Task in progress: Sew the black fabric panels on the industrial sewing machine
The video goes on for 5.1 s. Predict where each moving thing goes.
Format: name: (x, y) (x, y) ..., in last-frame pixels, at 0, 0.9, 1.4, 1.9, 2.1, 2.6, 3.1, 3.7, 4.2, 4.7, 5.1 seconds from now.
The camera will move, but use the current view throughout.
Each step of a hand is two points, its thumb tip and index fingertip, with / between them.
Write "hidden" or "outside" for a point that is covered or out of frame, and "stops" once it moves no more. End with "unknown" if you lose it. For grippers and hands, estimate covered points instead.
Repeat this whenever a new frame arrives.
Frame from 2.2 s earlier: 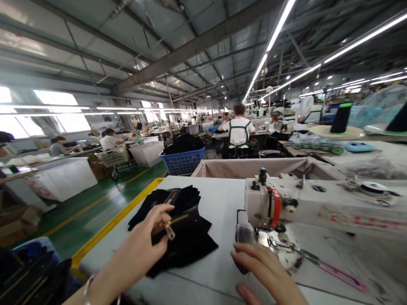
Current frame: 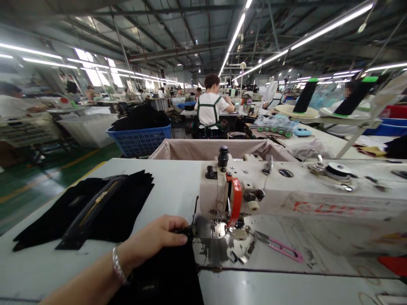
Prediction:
black fabric panel with zipper: (167, 273) (184, 253) (183, 256) (184, 251) (186, 247) (180, 244) (179, 244) (180, 231) (183, 228) (180, 225) (182, 209)
left hand: (189, 242)/(192, 240) (219, 208)/(218, 205) (199, 248)/(212, 240) (202, 239)/(215, 238) (204, 238)/(216, 236) (208, 288)/(218, 249) (197, 273)/(223, 249) (210, 250)/(222, 241) (217, 259)/(217, 256) (213, 258)/(217, 254) (212, 233)/(215, 236)

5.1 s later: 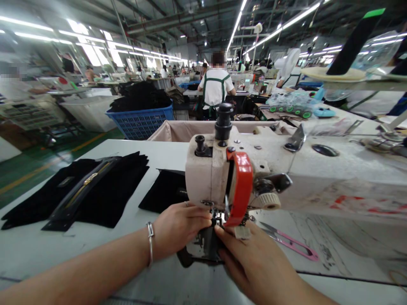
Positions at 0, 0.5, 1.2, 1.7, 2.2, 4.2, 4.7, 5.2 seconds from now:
black fabric panel with zipper: (175, 195) (172, 190) (182, 251) (180, 270) (179, 281) hidden (188, 215) (186, 192)
left hand: (208, 224)/(212, 225) (204, 213)/(209, 218) (208, 249)/(217, 235) outside outside unknown
right hand: (228, 248)/(214, 233) (226, 248)/(215, 236) (230, 252)/(214, 242) outside outside unknown

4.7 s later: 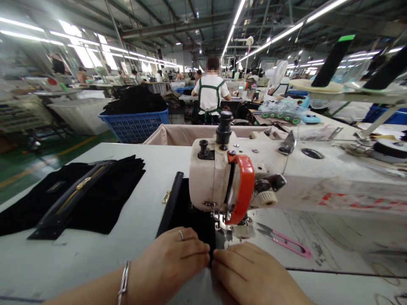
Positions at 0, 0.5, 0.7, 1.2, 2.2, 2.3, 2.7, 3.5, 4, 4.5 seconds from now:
black fabric panel with zipper: (188, 219) (185, 196) (184, 187) (179, 187) (167, 256) (167, 253) (170, 234) (172, 193) (170, 214) (170, 207)
left hand: (209, 281)/(217, 260) (207, 226)/(210, 229) (206, 219)/(210, 220) (204, 214)/(207, 222) (199, 299)/(218, 263) outside/(220, 274) (205, 278)/(217, 256) (195, 231)/(206, 226) (211, 239)/(216, 242) (210, 223)/(215, 235)
right hand: (223, 268)/(212, 267) (222, 256)/(211, 241) (222, 255)/(211, 241) (220, 256)/(209, 242) (229, 267)/(219, 272) (227, 265)/(215, 266) (227, 259)/(211, 248) (239, 227)/(238, 233) (220, 245)/(212, 243) (223, 235)/(213, 232)

